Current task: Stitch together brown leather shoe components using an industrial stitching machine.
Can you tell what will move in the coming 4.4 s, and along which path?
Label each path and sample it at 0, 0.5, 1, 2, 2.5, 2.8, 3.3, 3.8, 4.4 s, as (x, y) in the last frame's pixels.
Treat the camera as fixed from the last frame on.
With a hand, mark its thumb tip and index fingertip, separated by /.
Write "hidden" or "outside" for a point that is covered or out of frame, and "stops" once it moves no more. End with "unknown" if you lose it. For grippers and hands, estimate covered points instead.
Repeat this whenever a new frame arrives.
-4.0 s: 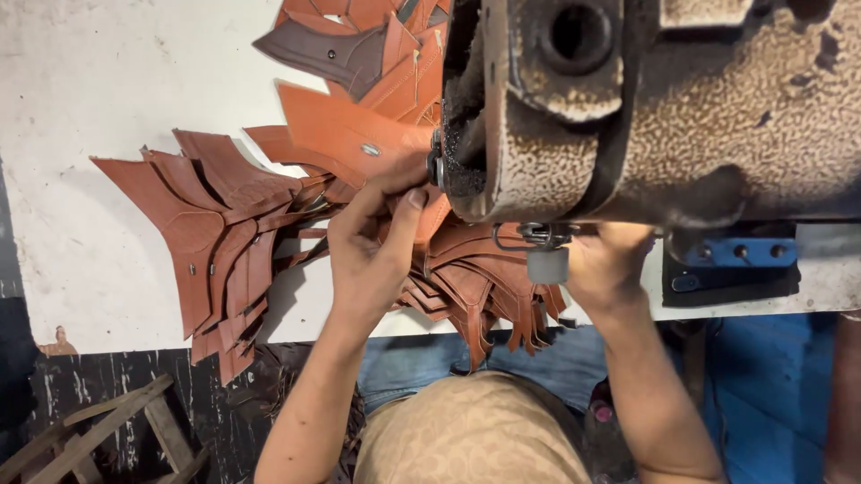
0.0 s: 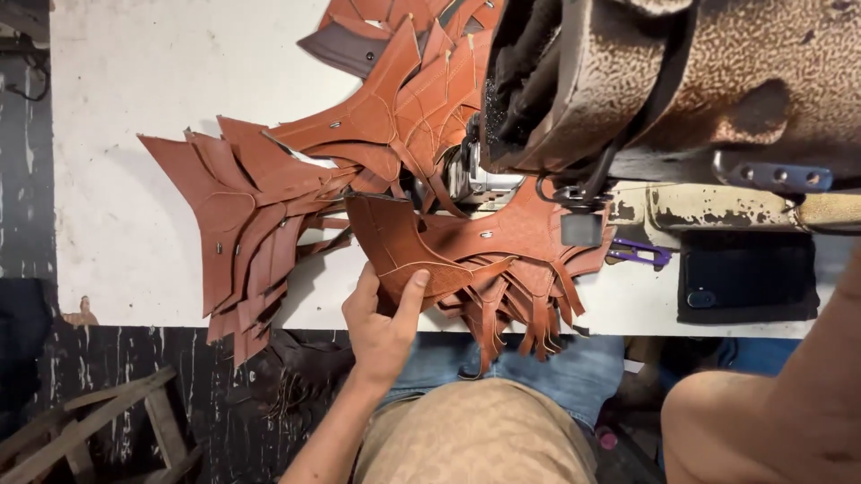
brown leather sandal upper: (410, 255) (448, 211) (452, 166) (446, 148) (424, 164) (411, 191) (468, 242) (476, 211) (450, 154)
left hand: (420, 273)/(412, 253) (448, 214)/(412, 153) (465, 150)/(482, 130) (451, 136)/(461, 128) (430, 177)/(449, 166) (439, 210)/(447, 191) (453, 224)/(447, 178) (458, 173)/(461, 150) (442, 155)/(448, 143)

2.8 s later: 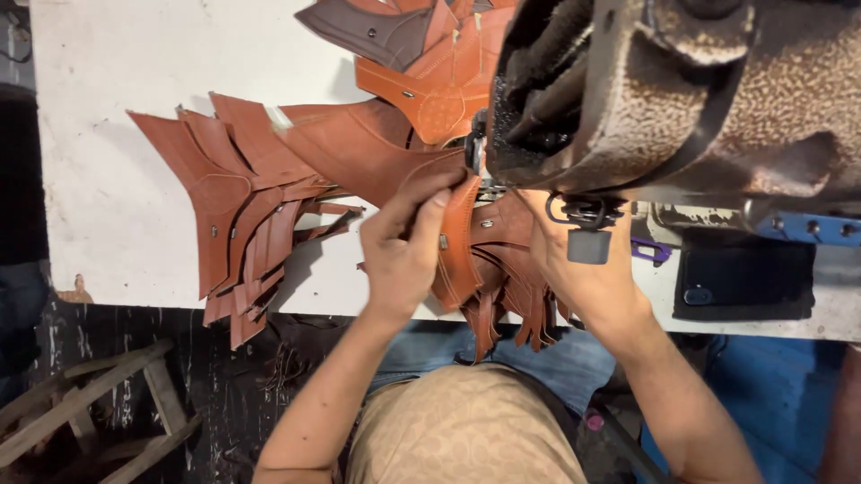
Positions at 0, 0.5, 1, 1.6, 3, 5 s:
brown leather sandal upper: (417, 177) (475, 233) (486, 205) (461, 139) (454, 156) (372, 43)
left hand: (447, 200)/(456, 179) (462, 218)/(458, 168) (469, 162)/(474, 136) (452, 141)/(460, 127) (456, 161)/(471, 136) (344, 83)/(365, 78)
right hand: (550, 216)/(526, 167) (517, 249)/(522, 224) (490, 256)/(529, 193) (539, 213)/(541, 213) (572, 219)/(565, 206) unknown

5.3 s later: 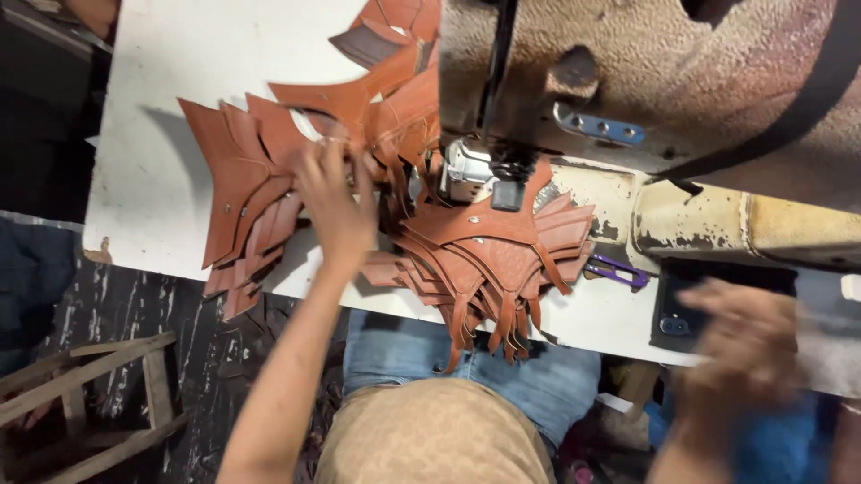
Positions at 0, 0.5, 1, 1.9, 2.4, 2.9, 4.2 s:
brown leather sandal upper: (491, 226) (470, 228) (473, 241) (424, 151) (427, 142) (418, 128) (402, 185)
left hand: (362, 159)/(332, 123) (433, 228)/(390, 178) (428, 229)/(431, 193) (395, 102)/(408, 65) (413, 96)/(429, 90) (412, 77)/(420, 73) (381, 166)/(387, 152)
right hand: (676, 306)/(682, 280) (491, 239)/(505, 219) (503, 262)/(530, 225) (442, 191)/(439, 190) (434, 191)/(438, 183) (451, 189)/(446, 182) (442, 200)/(443, 163)

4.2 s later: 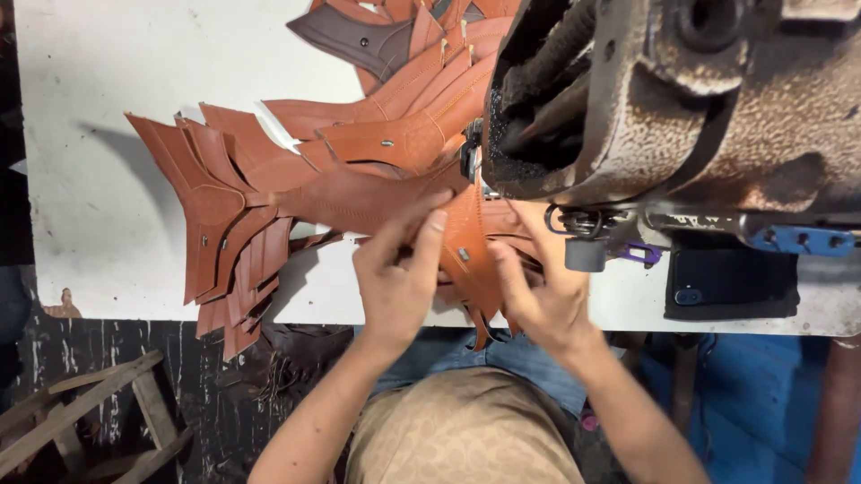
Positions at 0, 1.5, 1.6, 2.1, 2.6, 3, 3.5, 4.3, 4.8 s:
brown leather sandal upper: (430, 208) (436, 156) (433, 167) (456, 181) (461, 143) (439, 155) (441, 127) (451, 106) outside
left hand: (434, 218)/(437, 196) (430, 172)/(441, 155) (436, 192)/(453, 165) (450, 199)/(449, 165) (434, 145)/(425, 116) (445, 183)/(455, 152) (457, 173)/(465, 155) (460, 147)/(471, 128) (370, 28)/(385, 19)
right hand: (504, 245)/(507, 205) (505, 227)/(504, 207) (491, 240)/(495, 223) (494, 227)/(496, 205) (518, 226)/(514, 200) (548, 227)/(547, 222) (589, 235)/(596, 223) (695, 248)/(702, 234) (649, 238)/(653, 223)

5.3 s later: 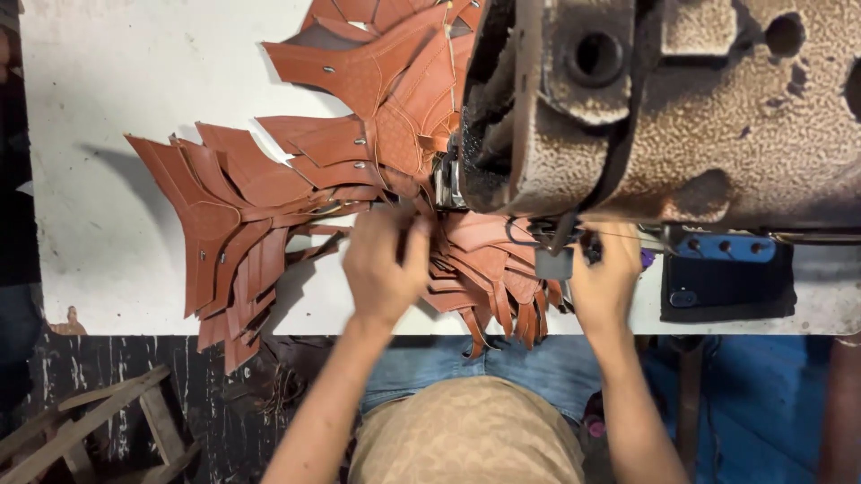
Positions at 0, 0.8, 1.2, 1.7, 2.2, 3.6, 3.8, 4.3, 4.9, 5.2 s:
brown leather sandal upper: (487, 235) (418, 185) (428, 179) (418, 157) (407, 159) (401, 185) (395, 187) (399, 256) (444, 252) (453, 230)
left hand: (426, 226)/(416, 210) (427, 177)/(446, 143) (442, 170)/(460, 150) (443, 147)/(453, 132) (420, 138)/(429, 128) (412, 198)/(430, 178) (407, 213)/(421, 193) (434, 269)/(435, 228) (428, 201)/(429, 182) (423, 183)/(430, 176)
right hand: (583, 241)/(586, 229) (501, 252)/(487, 246) (456, 261)/(471, 231) (462, 252)/(467, 226) (482, 244)/(472, 214) (526, 245)/(516, 240) (516, 251)/(505, 231) (484, 263)/(484, 229) (485, 263)/(486, 219) (459, 260)/(494, 210)

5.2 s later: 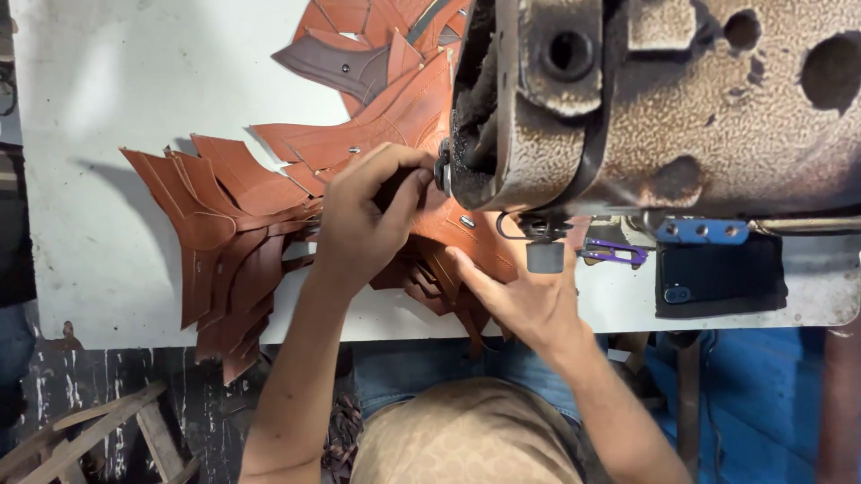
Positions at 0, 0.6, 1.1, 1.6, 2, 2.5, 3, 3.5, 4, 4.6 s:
brown leather sandal upper: (451, 208) (404, 152) (424, 197) (435, 190) (419, 175) (396, 156) (398, 146) (418, 127) (337, 86) (351, 65)
left hand: (419, 176)/(426, 169) (399, 165)/(407, 151) (429, 219)/(420, 187) (419, 181)/(429, 150) (416, 184)/(430, 165) (419, 201)/(426, 185) (420, 187)/(429, 166) (447, 182)/(446, 158) (344, 122)/(322, 97) (369, 162)/(329, 107)
right hand: (457, 250)/(489, 200) (489, 232)/(476, 220) (468, 246)/(465, 219) (465, 232)/(461, 215) (510, 229)/(519, 211) (529, 233)/(545, 217) (592, 269)/(591, 258) (648, 256)/(647, 248) (613, 237)/(619, 235) (543, 247)/(558, 235)

